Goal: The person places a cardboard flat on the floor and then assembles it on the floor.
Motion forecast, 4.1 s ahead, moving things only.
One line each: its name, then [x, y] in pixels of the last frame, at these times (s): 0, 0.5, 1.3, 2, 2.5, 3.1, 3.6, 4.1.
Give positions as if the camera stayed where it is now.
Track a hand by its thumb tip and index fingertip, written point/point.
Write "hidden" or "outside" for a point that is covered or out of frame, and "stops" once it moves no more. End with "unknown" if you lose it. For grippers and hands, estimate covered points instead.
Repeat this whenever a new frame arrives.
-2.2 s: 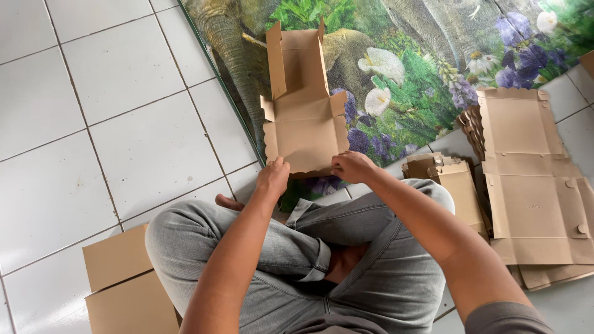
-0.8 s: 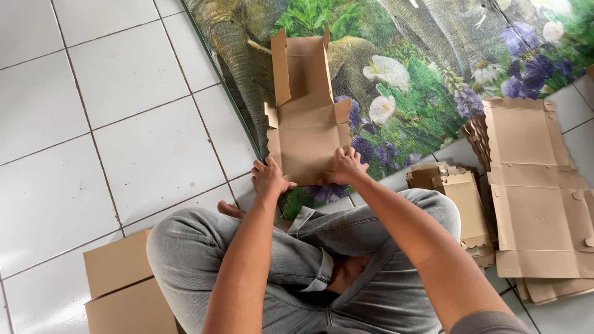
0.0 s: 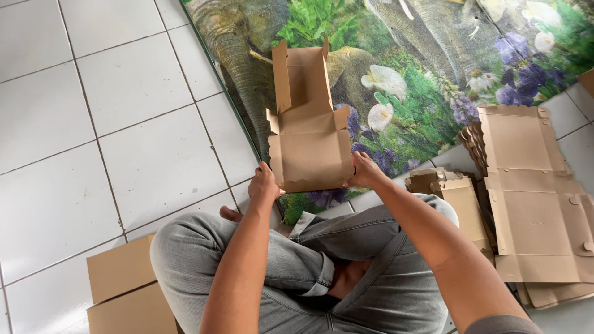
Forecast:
brown scalloped cardboard box blank: [307, 122] [305, 123] [323, 135] [301, 133] [305, 117] [296, 120] [289, 123] [286, 124]
left hand: [284, 192]/[263, 169] [277, 191]/[260, 178] [316, 201]/[317, 206] [275, 180]/[273, 181] [332, 205]/[317, 167] [282, 211]/[274, 175] [315, 218]/[310, 188] [274, 206]/[279, 178]
right hand: [344, 188]/[353, 165] [348, 186]/[351, 171] [304, 168]/[301, 161] [331, 163]/[327, 161] [332, 162]/[334, 151] [333, 157]/[337, 140] [334, 161]/[336, 154] [322, 190]/[316, 183]

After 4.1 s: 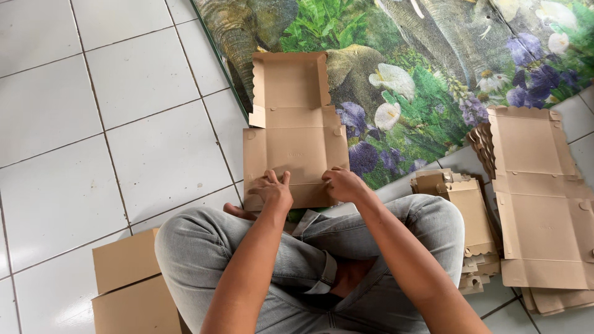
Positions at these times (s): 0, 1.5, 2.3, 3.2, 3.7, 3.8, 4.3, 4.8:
left hand: [280, 202]/[285, 174] [280, 210]/[260, 177] [301, 183]/[295, 167] [337, 185]/[324, 181] [337, 186]/[328, 181] [336, 185]/[327, 179] [339, 186]/[328, 181] [325, 180]/[326, 179]
right hand: [328, 187]/[323, 180] [338, 189]/[328, 179] [332, 186]/[329, 168] [347, 173]/[346, 169] [332, 180]/[337, 168] stops

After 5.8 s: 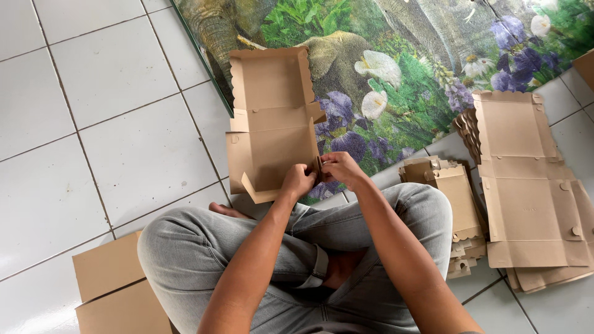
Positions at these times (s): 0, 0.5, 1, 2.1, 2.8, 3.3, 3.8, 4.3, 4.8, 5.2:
brown scalloped cardboard box blank: [278, 121] [277, 121] [277, 120] [296, 121] stops
left hand: [317, 175]/[316, 176] [316, 173]/[315, 173] [310, 177]/[320, 177] [261, 185]/[250, 169] [271, 176]/[258, 163] [271, 179]/[259, 165] [273, 179]/[260, 164] [280, 177]/[261, 162] stops
right hand: [320, 169]/[316, 160] [320, 171]/[316, 162] [315, 169]/[316, 162] [345, 162]/[348, 149] [279, 190]/[281, 182] [287, 179]/[287, 176] [289, 177]/[287, 173] [285, 179]/[284, 176] stops

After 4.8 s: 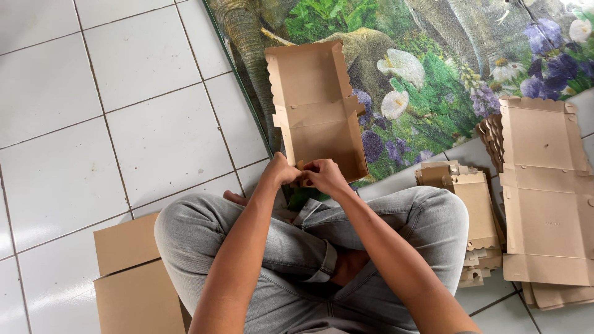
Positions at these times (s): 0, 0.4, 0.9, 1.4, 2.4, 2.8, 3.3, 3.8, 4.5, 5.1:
left hand: [301, 171]/[278, 156] [299, 171]/[277, 156] [294, 173]/[273, 157] [290, 175]/[281, 167] [289, 174]/[272, 159] [292, 174]/[272, 157] [294, 174]/[276, 160] [293, 173]/[277, 160] [297, 176]/[281, 165] [293, 173]/[283, 171]

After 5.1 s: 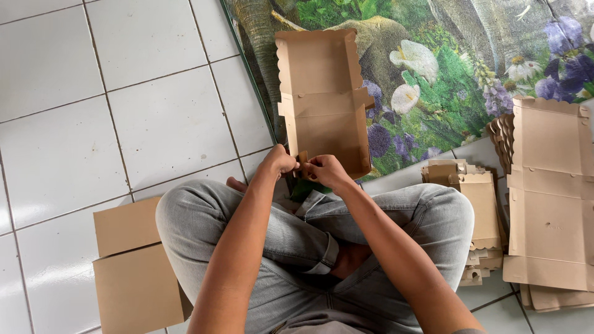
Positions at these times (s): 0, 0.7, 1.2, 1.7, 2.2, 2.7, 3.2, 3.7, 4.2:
brown scalloped cardboard box blank: [323, 105] [324, 105] [325, 105] [328, 105] [329, 108] [328, 110] [327, 111] [327, 114] [327, 117]
left hand: [299, 164]/[288, 162] [297, 164]/[279, 147] [299, 165]/[291, 162] [301, 163]/[296, 164] [305, 158]/[298, 162] [303, 161]/[298, 161] [296, 162]/[293, 163] [306, 130]/[274, 115] [295, 132]/[297, 113]
right hand: [302, 166]/[304, 170] [303, 166]/[304, 171] [303, 166]/[304, 167] [303, 168]/[301, 168] [303, 169]/[303, 173] [304, 173]/[301, 176] [305, 162]/[306, 158] [357, 127]/[380, 118] [357, 129]/[355, 114]

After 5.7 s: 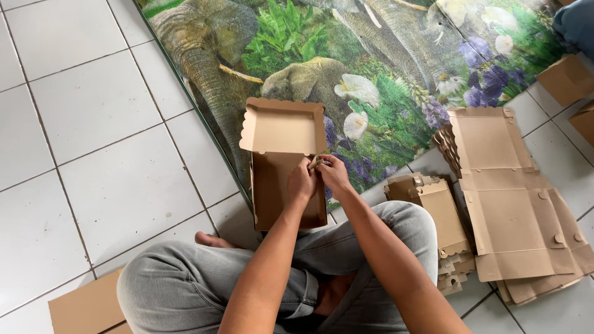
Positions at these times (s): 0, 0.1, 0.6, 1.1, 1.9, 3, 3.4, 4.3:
left hand: [312, 171]/[314, 168] [313, 173]/[316, 172] [313, 170]/[314, 169] [313, 171]/[313, 170] [315, 170]/[315, 171] [316, 167]/[314, 167] [314, 171]/[311, 165] [258, 178]/[247, 169]
right hand: [317, 167]/[317, 157] [318, 168]/[320, 159] [321, 168]/[320, 160] [319, 165]/[321, 160] [317, 167]/[321, 161] [314, 164]/[318, 161] [322, 169]/[321, 161] [286, 173]/[278, 164]

